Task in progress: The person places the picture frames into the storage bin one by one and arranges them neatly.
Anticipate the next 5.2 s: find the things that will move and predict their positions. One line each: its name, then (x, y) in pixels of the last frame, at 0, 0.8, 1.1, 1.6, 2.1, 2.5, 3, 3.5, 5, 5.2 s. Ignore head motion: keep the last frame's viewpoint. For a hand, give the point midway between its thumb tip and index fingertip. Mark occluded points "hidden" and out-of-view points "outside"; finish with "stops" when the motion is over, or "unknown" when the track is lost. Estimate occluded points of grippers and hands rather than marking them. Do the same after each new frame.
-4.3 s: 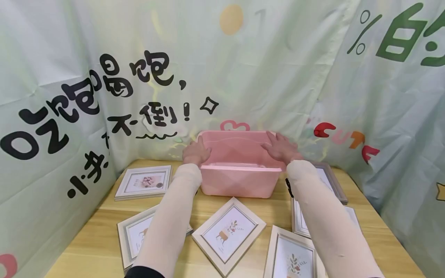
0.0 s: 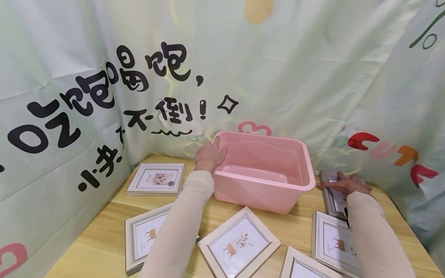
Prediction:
gray picture frame with deer print: (343, 194) (343, 194) (343, 193) (343, 191) (345, 190) (348, 188) (350, 184) (352, 184) (355, 185) (356, 186)
right hand: (336, 179) (337, 180) (336, 179) (334, 175) (336, 169) (340, 166) (344, 162) (346, 161) (355, 167) (356, 168)

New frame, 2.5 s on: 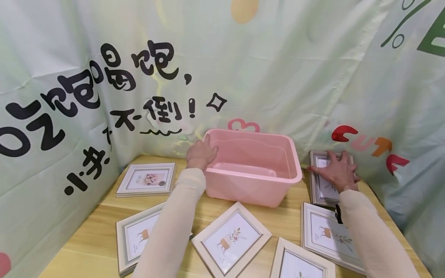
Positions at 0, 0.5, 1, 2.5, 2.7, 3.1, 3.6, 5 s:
gray picture frame with deer print: (332, 179) (334, 175) (336, 175) (338, 176) (340, 177) (340, 178) (330, 188) (326, 187)
right hand: (324, 159) (328, 155) (330, 153) (337, 159) (338, 160) (340, 163) (332, 174) (322, 182)

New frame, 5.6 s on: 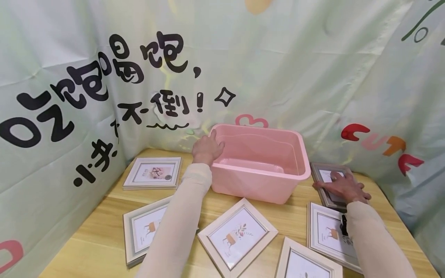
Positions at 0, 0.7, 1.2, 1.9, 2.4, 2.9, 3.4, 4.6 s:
gray picture frame with deer print: (334, 185) (338, 179) (339, 174) (347, 171) (353, 174) (363, 179) (365, 184) (355, 177)
right hand: (331, 178) (335, 169) (337, 165) (351, 164) (357, 167) (369, 172) (373, 177) (361, 174)

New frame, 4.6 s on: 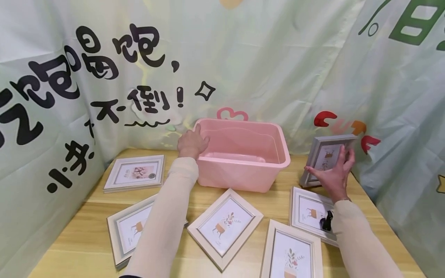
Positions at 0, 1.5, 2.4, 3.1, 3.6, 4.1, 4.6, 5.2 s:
gray picture frame with deer print: (327, 161) (297, 171) (299, 171) (301, 169) (300, 165) (301, 164) (302, 162) (304, 161)
right hand: (332, 157) (320, 172) (319, 165) (319, 161) (318, 155) (316, 151) (314, 149) (314, 146)

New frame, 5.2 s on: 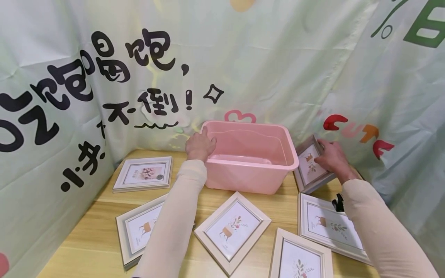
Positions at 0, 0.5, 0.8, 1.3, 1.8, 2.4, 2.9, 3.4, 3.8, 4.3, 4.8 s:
gray picture frame with deer print: (313, 164) (315, 165) (315, 165) (312, 164) (311, 165) (311, 165) (315, 165) (320, 164) (321, 163) stops
right hand: (323, 149) (320, 150) (320, 151) (326, 159) (328, 168) (327, 174) (337, 171) (347, 162) (350, 153) (349, 144) (343, 141)

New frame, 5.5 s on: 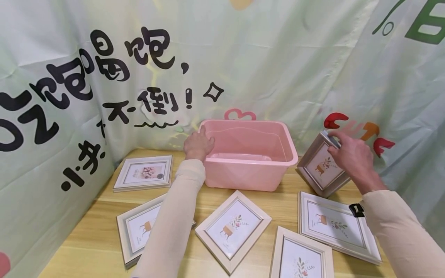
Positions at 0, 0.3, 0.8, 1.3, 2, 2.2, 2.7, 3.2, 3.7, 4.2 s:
gray picture frame with deer print: (325, 164) (325, 165) (324, 166) (323, 165) (327, 150) (326, 142) (329, 120) (328, 112) (315, 114) (299, 126)
right hand: (335, 141) (331, 143) (328, 148) (327, 145) (340, 124) (346, 116) (362, 98) (365, 92) (350, 95) (330, 106)

